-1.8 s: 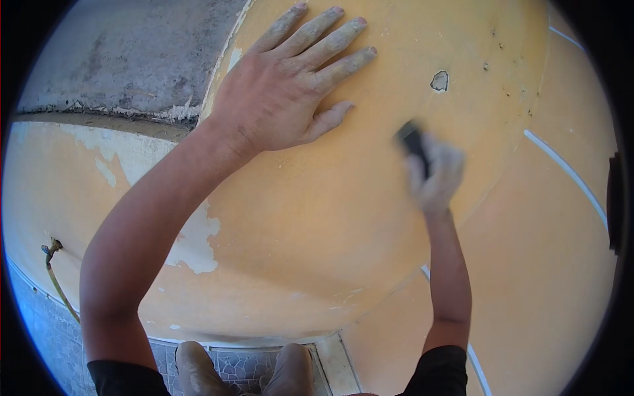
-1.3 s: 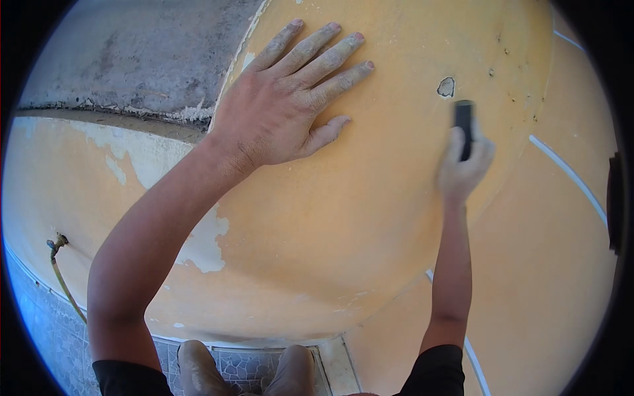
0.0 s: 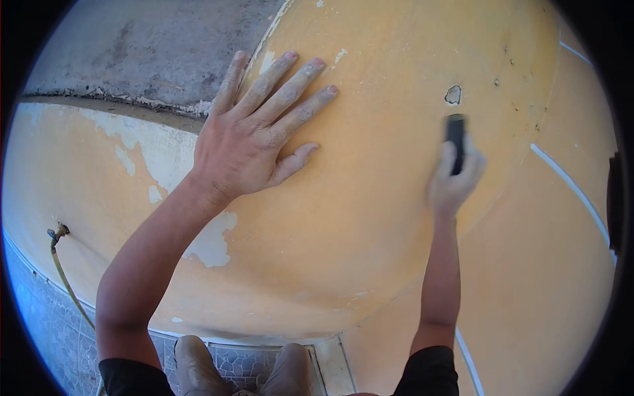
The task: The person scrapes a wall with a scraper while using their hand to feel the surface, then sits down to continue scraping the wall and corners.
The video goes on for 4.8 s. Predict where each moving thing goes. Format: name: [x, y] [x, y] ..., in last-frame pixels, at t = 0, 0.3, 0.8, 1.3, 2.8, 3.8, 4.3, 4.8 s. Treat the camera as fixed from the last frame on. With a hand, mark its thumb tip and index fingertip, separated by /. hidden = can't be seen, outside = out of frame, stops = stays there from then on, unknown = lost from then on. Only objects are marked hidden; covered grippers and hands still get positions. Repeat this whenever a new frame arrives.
black rectangular sanding block (scraper): [454, 153] [370, 195] [389, 175] [453, 164] [432, 184] [352, 237] [336, 254] [341, 263]
left hand: [310, 144]/[332, 91] [294, 158]/[313, 105] [276, 175]/[289, 126] [273, 175]/[288, 126] [267, 182]/[271, 134] [265, 181]/[271, 132] [261, 183]/[270, 133] [265, 186]/[267, 129]
right hand: [440, 149]/[458, 138] [375, 184]/[394, 159] [377, 182]/[396, 159] [433, 161]/[452, 149] [422, 182]/[440, 174] [354, 232]/[367, 215] [338, 254]/[348, 240] [340, 260]/[359, 248]

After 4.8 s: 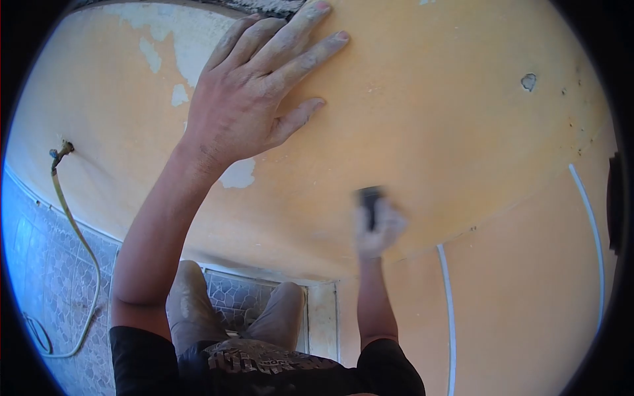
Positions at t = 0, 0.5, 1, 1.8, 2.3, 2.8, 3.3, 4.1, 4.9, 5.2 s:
black rectangular sanding block (scraper): [371, 210] [403, 209] [406, 222] [352, 220] [335, 244] [345, 235] outside [393, 78] [434, 8] [419, 74]
left hand: [326, 100]/[347, 35] [323, 100]/[341, 35] [324, 98]/[339, 35] [322, 89]/[347, 33] [320, 244]/[329, 198] [354, 225]/[361, 187] [480, 22]/[514, 15] [425, 98]/[448, 96] [463, 47]/[473, 40] [434, 106]/[477, 83]
right hand: [371, 206]/[394, 198] [389, 201]/[410, 199] [405, 212]/[422, 215] [344, 221]/[365, 205] [359, 233]/[331, 220] [369, 224]/[349, 217] [504, 166]/[509, 162] [509, 119]/[525, 120] [500, 122]/[515, 122] [474, 133]/[492, 123]

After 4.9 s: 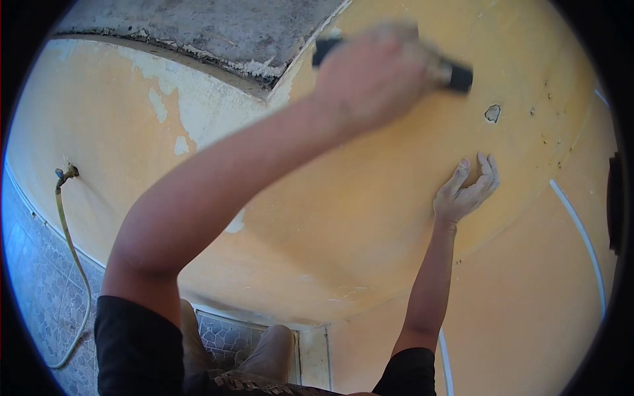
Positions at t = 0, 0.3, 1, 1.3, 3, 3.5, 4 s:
black rectangular sanding block (scraper): [393, 65] [382, 128] [387, 128] [451, 125] hidden [463, 242] hidden
left hand: [419, 98]/[429, 89] [397, 155]/[434, 129] [372, 139]/[386, 113] [363, 115]/[376, 67] unknown
right hand: [466, 158]/[482, 155] [435, 174]/[451, 162] [367, 149]/[385, 129] [439, 145]/[454, 126] unknown

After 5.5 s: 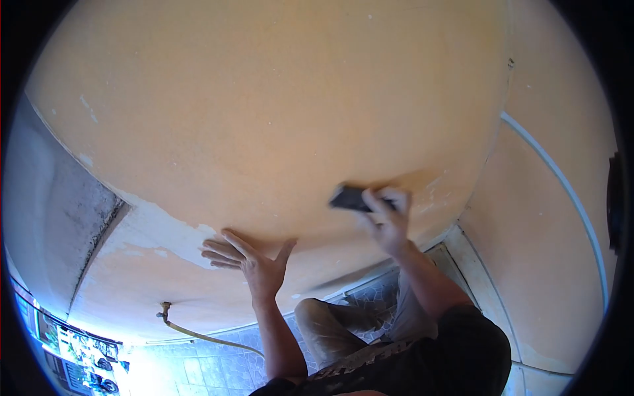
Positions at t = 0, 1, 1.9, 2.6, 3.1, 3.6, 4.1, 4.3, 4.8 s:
black rectangular sanding block (scraper): [363, 200] [382, 174] [403, 194] [425, 194] [385, 209] [345, 225] [342, 265] [346, 279] [347, 279]
left hand: [293, 243]/[218, 234] [295, 258]/[234, 241] [300, 270]/[234, 244] [298, 256]/[236, 248] [302, 257]/[240, 249] [290, 256]/[225, 243] [324, 278]/[285, 244] [314, 274]/[338, 246] [322, 285]/[339, 249]
right hand: [374, 195]/[390, 175] [375, 183]/[391, 164] [396, 196]/[411, 186] [432, 186]/[442, 185] [396, 200]/[411, 194] [338, 234]/[349, 219] [354, 241]/[331, 255] [356, 253]/[326, 274] [361, 247]/[332, 271]

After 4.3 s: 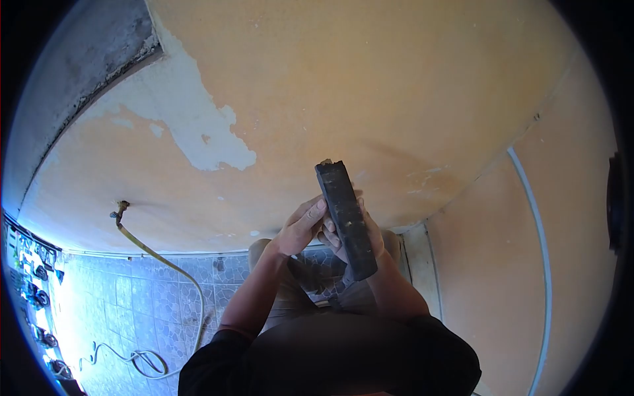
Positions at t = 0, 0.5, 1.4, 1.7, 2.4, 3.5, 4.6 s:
black rectangular sanding block (scraper): [346, 219] [353, 216] hidden outside outside outside outside
left hand: [322, 201]/[344, 186] [336, 212]/[356, 185] unknown
right hand: [363, 197]/[328, 207] [375, 192]/[341, 205] outside outside outside outside outside

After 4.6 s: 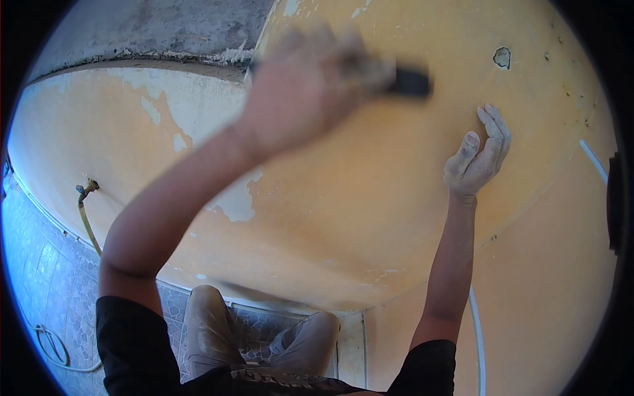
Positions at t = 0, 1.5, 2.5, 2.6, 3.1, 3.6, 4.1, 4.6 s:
black rectangular sanding block (scraper): [342, 77] [284, 219] [268, 177] [212, 128] [186, 107] [208, 134] [246, 197] [250, 190]
left hand: [348, 96]/[382, 75] [290, 219]/[307, 209] [273, 177]/[270, 156] [231, 141]/[214, 122] [217, 123]/[188, 106] [222, 148]/[197, 131] [248, 196]/[229, 180] [249, 193]/[234, 174]
right hand: [474, 129]/[482, 108] [408, 159]/[439, 133] [378, 196]/[399, 170] [379, 197]/[399, 171] [380, 196]/[407, 174] stops

